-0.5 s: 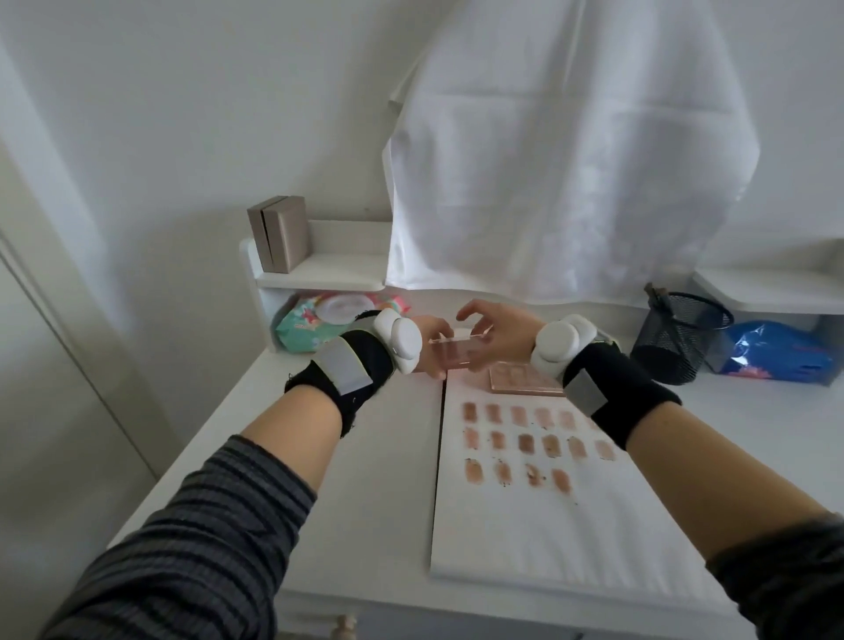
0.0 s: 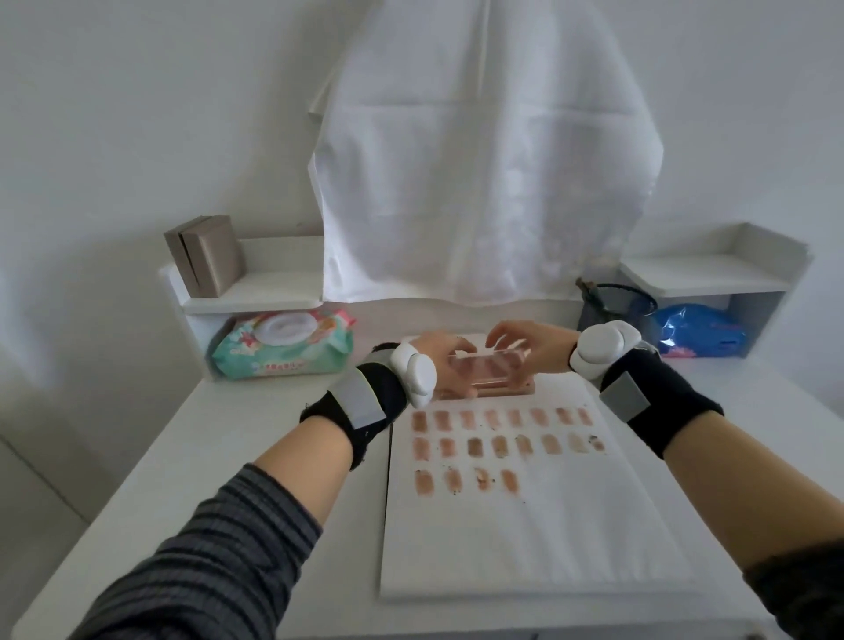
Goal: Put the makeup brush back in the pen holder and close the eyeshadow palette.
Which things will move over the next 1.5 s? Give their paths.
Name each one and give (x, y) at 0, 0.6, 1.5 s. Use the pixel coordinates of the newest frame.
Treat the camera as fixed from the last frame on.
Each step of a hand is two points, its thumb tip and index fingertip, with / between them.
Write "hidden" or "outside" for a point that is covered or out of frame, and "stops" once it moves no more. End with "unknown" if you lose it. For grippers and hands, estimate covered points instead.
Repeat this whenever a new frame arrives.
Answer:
pink eyeshadow palette: (485, 367) (509, 326) (692, 259)
pink eyeshadow palette: (491, 387) (512, 345) (697, 276)
left hand: (478, 389)/(475, 349) (484, 354)/(496, 306) (688, 276)/(677, 249)
right hand: (512, 385)/(490, 349) (549, 351)/(530, 313) (747, 286)/(715, 257)

